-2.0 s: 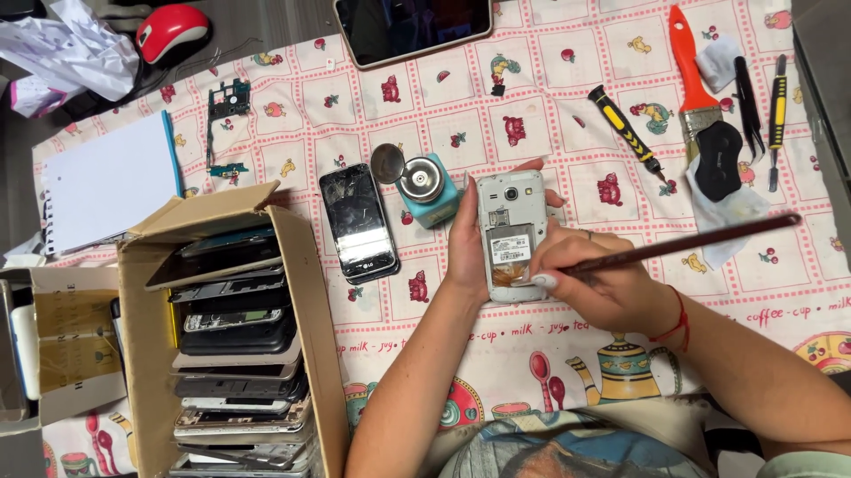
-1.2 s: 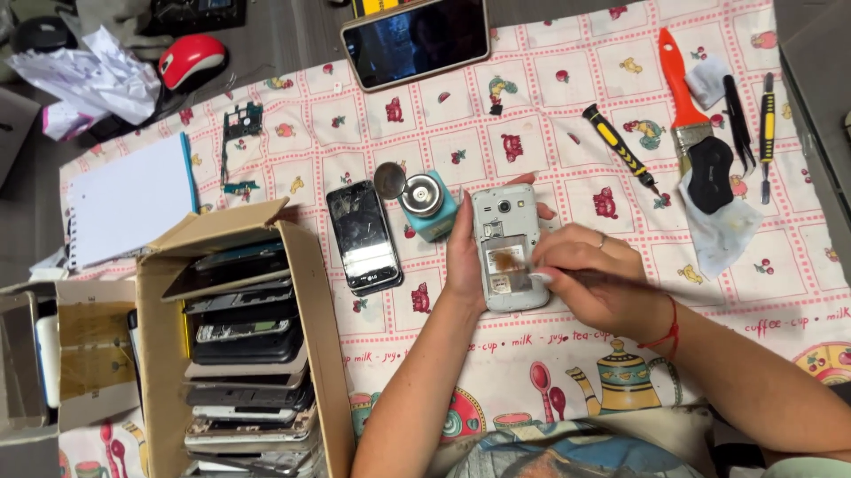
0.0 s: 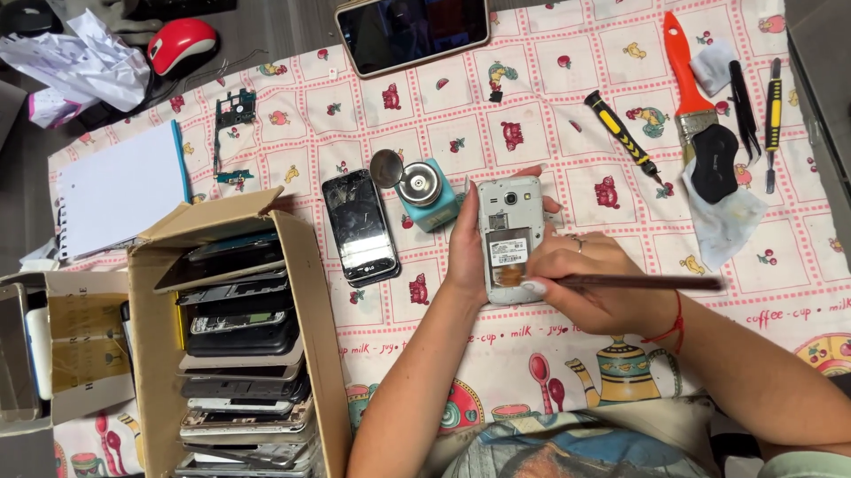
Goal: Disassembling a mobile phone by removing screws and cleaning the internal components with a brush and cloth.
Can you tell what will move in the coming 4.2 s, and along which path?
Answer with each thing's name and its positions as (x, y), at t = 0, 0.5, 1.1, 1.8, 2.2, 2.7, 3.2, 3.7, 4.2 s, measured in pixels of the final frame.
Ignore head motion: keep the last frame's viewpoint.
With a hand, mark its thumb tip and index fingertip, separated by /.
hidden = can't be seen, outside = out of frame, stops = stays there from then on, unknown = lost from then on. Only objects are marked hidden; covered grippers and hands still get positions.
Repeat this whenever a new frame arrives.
long dark red paintbrush: (612, 280) (616, 268) (633, 305) (640, 310) (662, 272) (687, 294) (686, 203) (691, 286) (693, 210)
left hand: (473, 185)/(539, 168) (475, 185)/(542, 170) (474, 185)/(543, 169) (469, 182)/(536, 169) (472, 186)/(538, 172) (483, 180)/(541, 165) (479, 181)/(546, 178) (488, 182)/(557, 197) (486, 185)/(561, 190)
right hand: (530, 278)/(537, 287) (539, 275)/(543, 285) (538, 300)/(544, 313) (537, 302)/(543, 314) (541, 286)/(547, 299) (567, 247)/(572, 259) (575, 223)/(571, 246) (585, 211)/(585, 219) (602, 208)/(598, 220)

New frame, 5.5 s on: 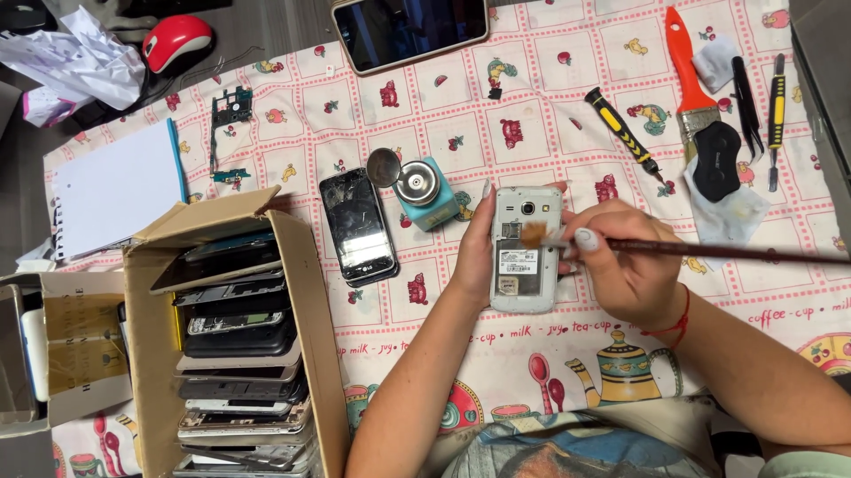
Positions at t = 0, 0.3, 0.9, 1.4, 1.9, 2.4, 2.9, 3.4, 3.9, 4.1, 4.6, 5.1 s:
long dark red paintbrush: (686, 250) (684, 262) (679, 250) (703, 221) (738, 98) (687, 149) (695, 147) (563, 183) (560, 160) stops
stained white cleaning cloth: (726, 220) (726, 220) (726, 220) (726, 220) (726, 220) (709, 216) (616, 206) (572, 237) (570, 237) (565, 237) (569, 240) (559, 235)
left hand: (499, 188)/(563, 192) (498, 186)/(565, 201) (511, 191)/(568, 201) (494, 189)/(565, 199) (489, 187)/(561, 188) (489, 186)/(560, 188) (492, 186)/(564, 189) (505, 201)/(569, 222) (510, 200)/(561, 199) (511, 196)/(565, 205) (513, 196)/(570, 221) (517, 210)/(570, 223)
right hand: (578, 229)/(579, 241) (585, 224)/(586, 233) (577, 227)/(582, 229) (626, 200)/(630, 201) (708, 142)/(747, 157) (699, 191)/(709, 195) (616, 185)/(626, 174) (542, 222)/(540, 209) (547, 225)/(553, 198) (540, 227)/(551, 203) (551, 226)/(567, 213) (541, 223)/(559, 209)

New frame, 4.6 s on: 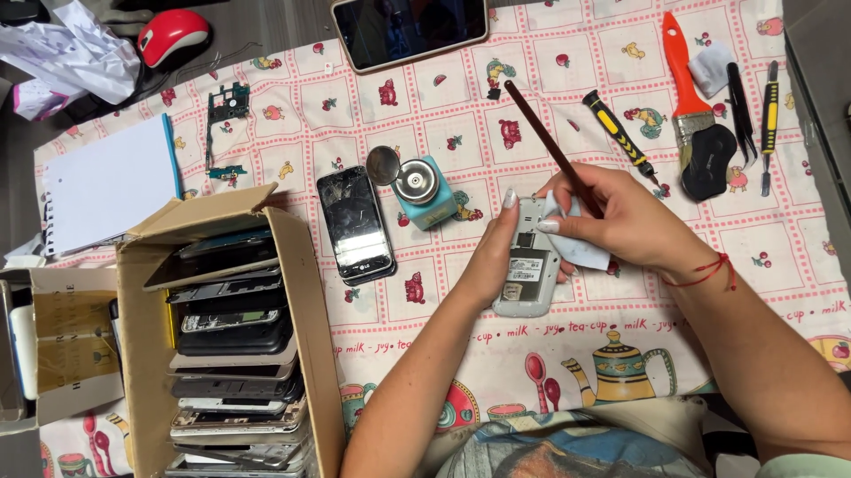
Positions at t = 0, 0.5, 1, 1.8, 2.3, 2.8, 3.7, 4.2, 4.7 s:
long dark red paintbrush: (564, 165) (564, 166) (567, 165) (582, 151) (594, 146) (566, 163) (576, 159) (806, 64) (805, 80)
stained white cleaning cloth: (576, 240) (567, 236) (582, 240) (583, 228) (577, 228) (560, 245) (558, 240) (729, 119) (747, 117)
left hand: (515, 197)/(572, 222) (520, 211)/(572, 224) (520, 195)/(578, 222) (514, 197)/(563, 193) (508, 188)/(564, 182) (511, 201)/(554, 199) (523, 207)/(567, 203) (508, 193)/(576, 212) (506, 191)/(575, 207)
right hand: (552, 228)/(568, 215) (543, 224)/(560, 210) (546, 223)/(569, 212) (552, 219)/(574, 205) (555, 202)/(565, 184) (552, 226)/(560, 206) (546, 222)/(555, 197) (737, 92)/(769, 75) (830, 53)/(827, 58)

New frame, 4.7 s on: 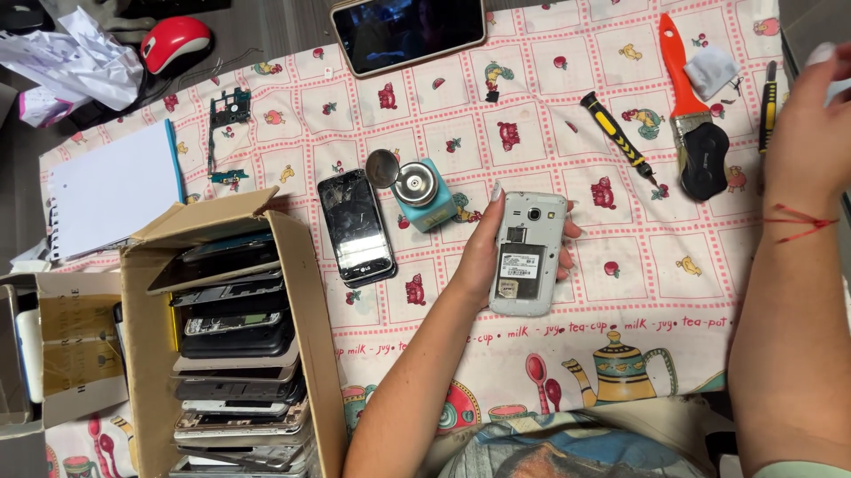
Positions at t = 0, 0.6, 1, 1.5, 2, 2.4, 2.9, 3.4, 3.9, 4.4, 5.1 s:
white smartphone with open back: (528, 254) (525, 253) (528, 251) (522, 254) (519, 263) (518, 268) (523, 247) (518, 248) (518, 246) (515, 245) (505, 239)
long dark red paintbrush: (796, 83) (791, 113) (658, 192) (612, 143) (563, 133) (556, 163) (668, 188) (683, 188) (687, 206) (683, 222) (631, 219)
stained white cleaning cloth: (739, 119) (769, 115) (802, 110) stops
left hand: (503, 194)/(571, 210) (501, 193)/(565, 209) (503, 191)/(567, 213) (502, 188)/(536, 194) (496, 190)/(523, 195) (496, 190)/(522, 197) (490, 190)/(557, 213) (482, 189)/(554, 204) (481, 189)/(554, 206) (484, 187)/(552, 190) (462, 185)/(535, 179)
right hand: (822, 56)/(819, 60) (831, 96)/(781, 79) (578, 167)/(565, 163) (474, 153)/(477, 152) (453, 177)/(448, 176) (445, 184)/(438, 179) (571, 183)/(589, 172) (601, 185)/(615, 182) (589, 196)/(601, 189) (558, 232)/(568, 235) (527, 278)/(537, 282)

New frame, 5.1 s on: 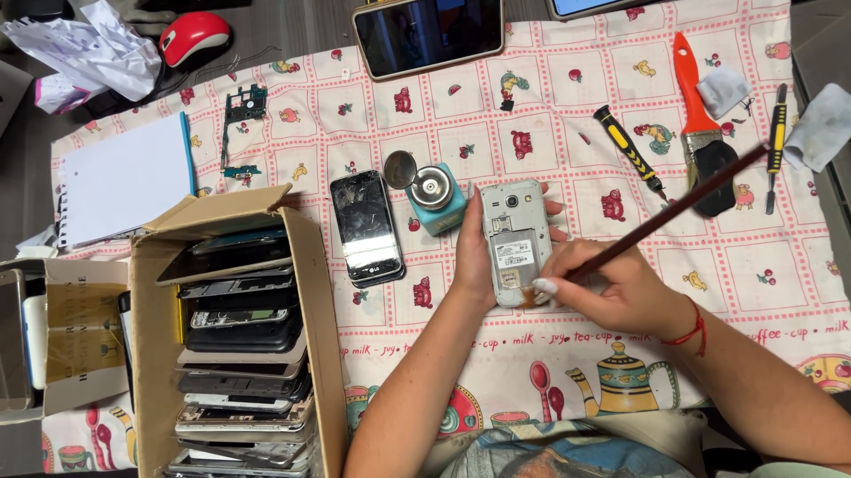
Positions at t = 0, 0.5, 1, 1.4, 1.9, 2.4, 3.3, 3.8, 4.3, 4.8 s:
white smartphone with open back: (517, 243) (524, 245) (531, 254) (539, 264) (540, 267) (539, 265) (540, 260) (550, 254) (554, 250) (556, 250)
long dark red paintbrush: (648, 227) (672, 270) (677, 290) (685, 286) (689, 294) (697, 239) (702, 227) (696, 258) (708, 243) (711, 218)
left hand: (477, 188)/(549, 186) (492, 193)/(551, 190) (507, 194)/(559, 200) (513, 205)/(580, 224) (527, 206)/(583, 244) (519, 203)/(581, 244) (525, 221)/(572, 209) (547, 273)/(565, 203) (547, 282)/(569, 207) (550, 285)/(570, 208)
right hand: (542, 281)/(551, 285) (536, 280)/(533, 277) (543, 268)/(542, 262) (553, 250)/(559, 242) (570, 236)/(573, 231) (608, 222)/(610, 222) (641, 220)/(641, 216) (619, 270)/(640, 246) (619, 234)/(661, 215) (631, 226)/(666, 208)

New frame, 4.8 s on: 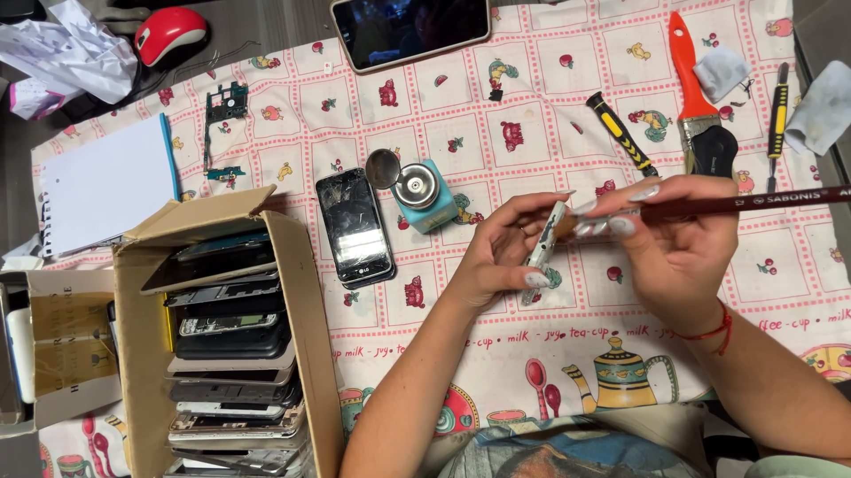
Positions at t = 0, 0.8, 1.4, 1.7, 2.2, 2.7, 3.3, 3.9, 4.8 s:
white smartphone with open back: (547, 243) (547, 247) (546, 246) (548, 246) (548, 245) (530, 250) (528, 252) (542, 269) (527, 255)
long dark red paintbrush: (705, 207) (702, 190) (702, 189) (702, 188) (706, 184) (701, 192) (699, 191) (700, 204) (697, 192)
left hand: (540, 280)/(560, 199) (545, 284)/(560, 202) (544, 285)/(560, 202) (544, 285)/(560, 202) (543, 282)/(561, 201) (490, 211)/(568, 196) (483, 198)/(576, 226) (525, 214)/(591, 237) (495, 190)/(561, 192)
right hand: (622, 217)/(658, 198) (622, 205)/(650, 190) (622, 206)/(650, 190) (622, 206)/(649, 189) (623, 201)/(652, 187) (634, 215)/(652, 201) (634, 192)/(659, 185) (610, 211)/(629, 206) (560, 225)/(572, 234)

